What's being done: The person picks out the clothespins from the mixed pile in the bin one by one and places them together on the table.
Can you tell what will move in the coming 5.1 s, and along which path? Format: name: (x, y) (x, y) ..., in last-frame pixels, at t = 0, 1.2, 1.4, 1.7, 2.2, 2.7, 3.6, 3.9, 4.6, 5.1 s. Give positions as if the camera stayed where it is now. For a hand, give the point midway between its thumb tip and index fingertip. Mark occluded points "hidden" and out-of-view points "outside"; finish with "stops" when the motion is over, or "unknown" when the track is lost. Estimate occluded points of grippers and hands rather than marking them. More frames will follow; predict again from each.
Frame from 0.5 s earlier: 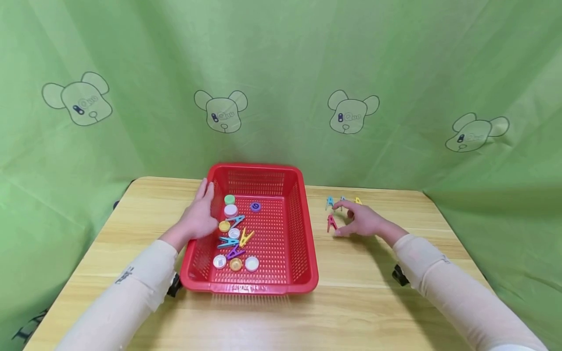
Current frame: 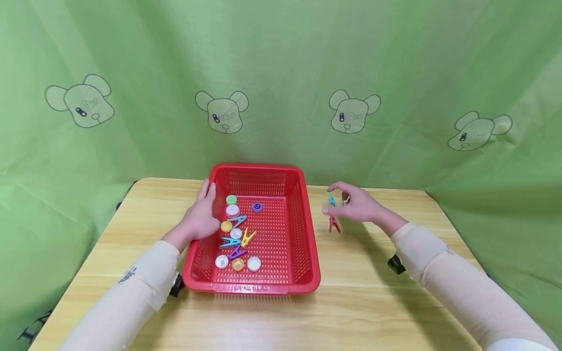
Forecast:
right hand: (338, 201) (290, 178) (280, 179) (270, 183) (256, 185) (253, 198) (254, 213) stops

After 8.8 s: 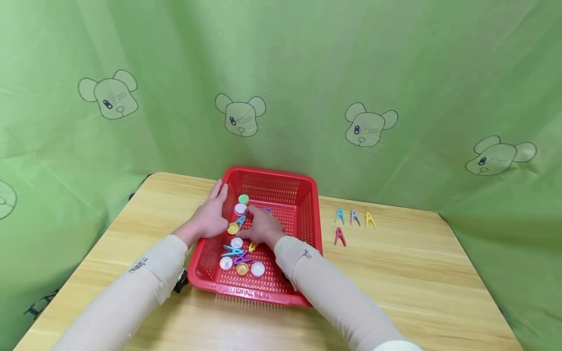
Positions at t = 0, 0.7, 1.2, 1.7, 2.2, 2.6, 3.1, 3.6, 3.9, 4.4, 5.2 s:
light blue clothespin: (241, 221) (241, 220) (243, 220) (242, 220) (242, 221) (242, 219) (243, 214) (248, 210) (248, 208) (251, 200) (259, 189)
right hand: (256, 221) (257, 220) (258, 218) (259, 222) (259, 221) (259, 221) (259, 218) (265, 213) (265, 211) (270, 203) (277, 194)

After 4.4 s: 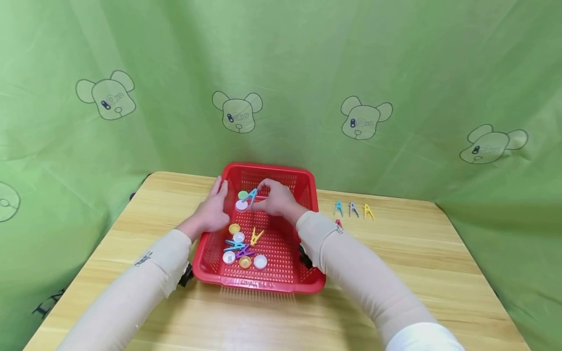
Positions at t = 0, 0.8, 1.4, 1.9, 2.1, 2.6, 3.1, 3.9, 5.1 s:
light blue clothespin: (251, 196) (258, 185) (275, 185) (289, 187) (293, 188) (305, 191) (314, 195) (336, 203) (353, 222)
right hand: (269, 198) (276, 189) (292, 189) (306, 191) (309, 193) (320, 196) (330, 200) (348, 207) (368, 224)

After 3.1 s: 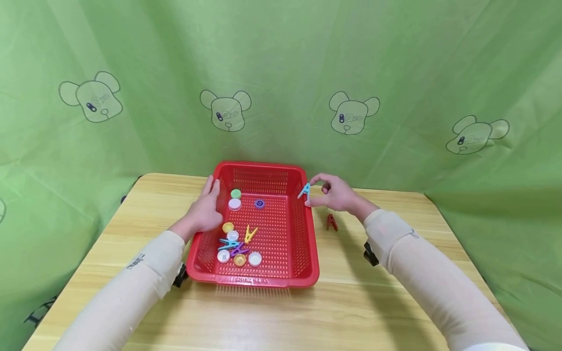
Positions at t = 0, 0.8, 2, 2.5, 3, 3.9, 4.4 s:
light blue clothespin: (305, 191) (327, 198) (344, 217) (345, 220) stops
right hand: (321, 195) (340, 201) (359, 218) (360, 221) (362, 222) (354, 209) (341, 199)

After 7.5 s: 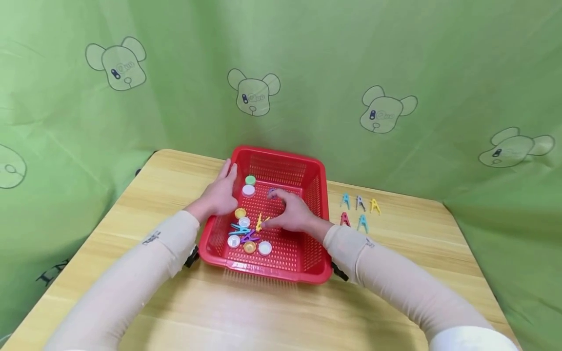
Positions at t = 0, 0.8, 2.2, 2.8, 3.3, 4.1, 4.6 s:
right hand: (278, 210) (274, 220) (281, 226) (275, 225) stops

